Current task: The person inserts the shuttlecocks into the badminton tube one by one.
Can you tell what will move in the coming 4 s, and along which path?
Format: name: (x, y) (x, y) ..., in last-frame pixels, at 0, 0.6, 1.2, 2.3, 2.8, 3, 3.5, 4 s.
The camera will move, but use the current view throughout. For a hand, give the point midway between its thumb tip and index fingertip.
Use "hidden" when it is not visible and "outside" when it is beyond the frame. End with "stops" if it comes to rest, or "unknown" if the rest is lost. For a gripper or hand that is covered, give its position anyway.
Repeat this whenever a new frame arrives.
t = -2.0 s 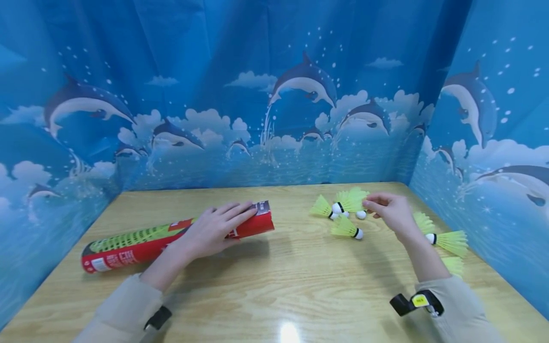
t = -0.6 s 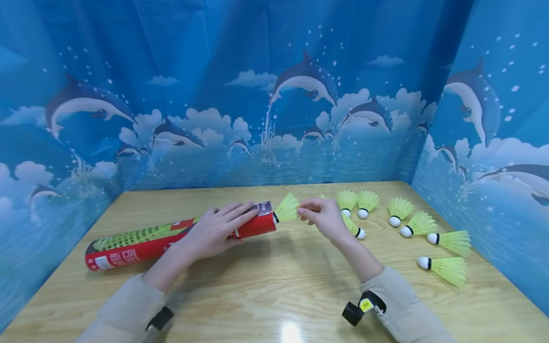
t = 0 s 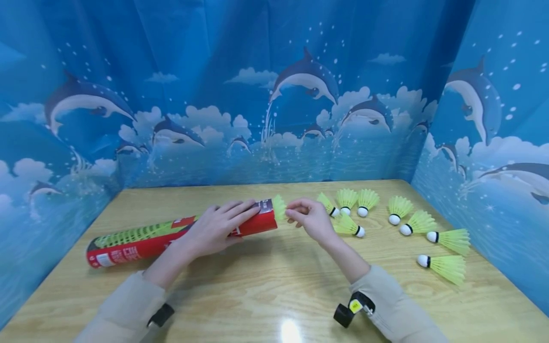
right hand: (285, 210) (282, 211) (276, 218) (280, 220) (306, 218) (321, 216) (365, 217) (408, 228)

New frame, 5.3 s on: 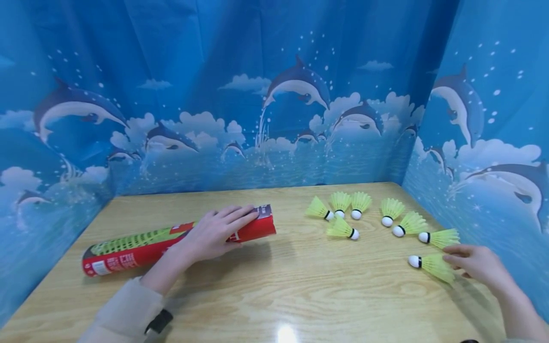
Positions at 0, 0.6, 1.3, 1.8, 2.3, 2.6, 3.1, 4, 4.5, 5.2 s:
yellow shuttlecock: (433, 266) (429, 259) (398, 233) (365, 226) (340, 221) (322, 218) (296, 217) (281, 219) stops
right hand: (443, 251) (437, 245) (408, 223) (375, 216) (349, 209) (331, 207) (306, 207) (282, 211) (279, 210) (274, 213)

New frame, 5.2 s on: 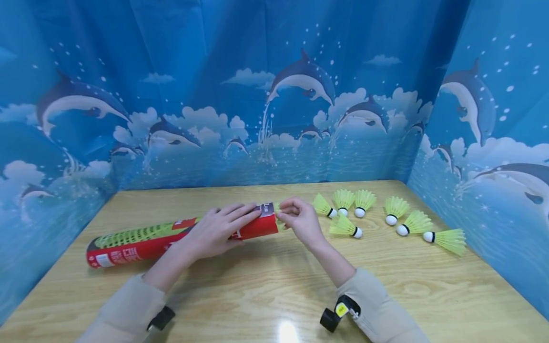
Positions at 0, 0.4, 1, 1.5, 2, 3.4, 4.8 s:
right hand: (277, 211) (275, 213) (274, 215) (274, 214) (288, 215) (413, 220) (458, 238)

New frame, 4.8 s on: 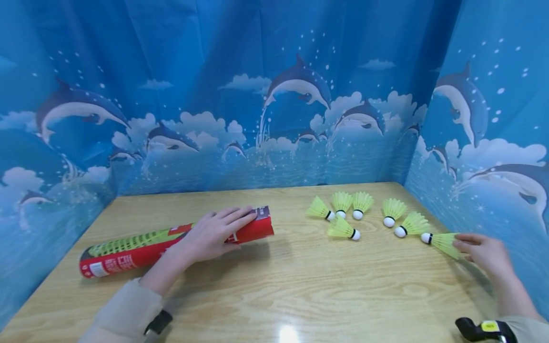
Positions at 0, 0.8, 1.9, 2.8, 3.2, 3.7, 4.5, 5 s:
yellow shuttlecock: (443, 243) (447, 238) (360, 217) (287, 216) (277, 220) (276, 220) (276, 220) hidden
right hand: (455, 239) (461, 231) (373, 208) (294, 210) (275, 214) (274, 215) stops

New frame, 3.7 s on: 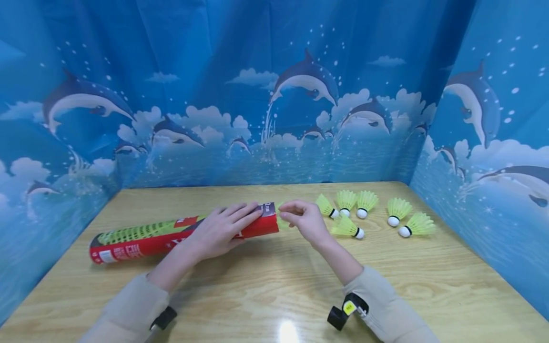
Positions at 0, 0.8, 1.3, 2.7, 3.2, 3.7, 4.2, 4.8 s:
right hand: (278, 212) (279, 210) (276, 213) (297, 219) (347, 211) (390, 211) (420, 205) (431, 214)

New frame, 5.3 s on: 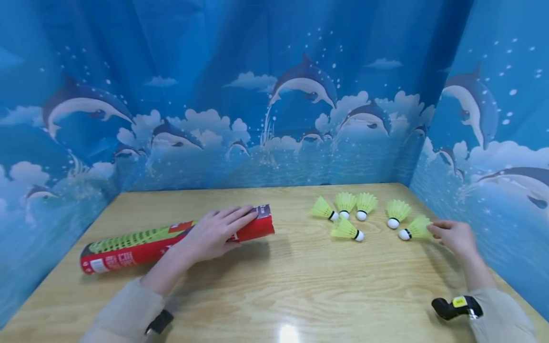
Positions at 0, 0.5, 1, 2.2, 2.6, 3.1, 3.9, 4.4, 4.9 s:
yellow shuttlecock: (416, 229) (416, 222) (400, 215) (349, 215) (336, 214) (312, 215) (285, 217) (283, 217) (280, 217)
right hand: (430, 225) (430, 220) (413, 214) (363, 212) (348, 212) (324, 212) (294, 217) (289, 217) (286, 218)

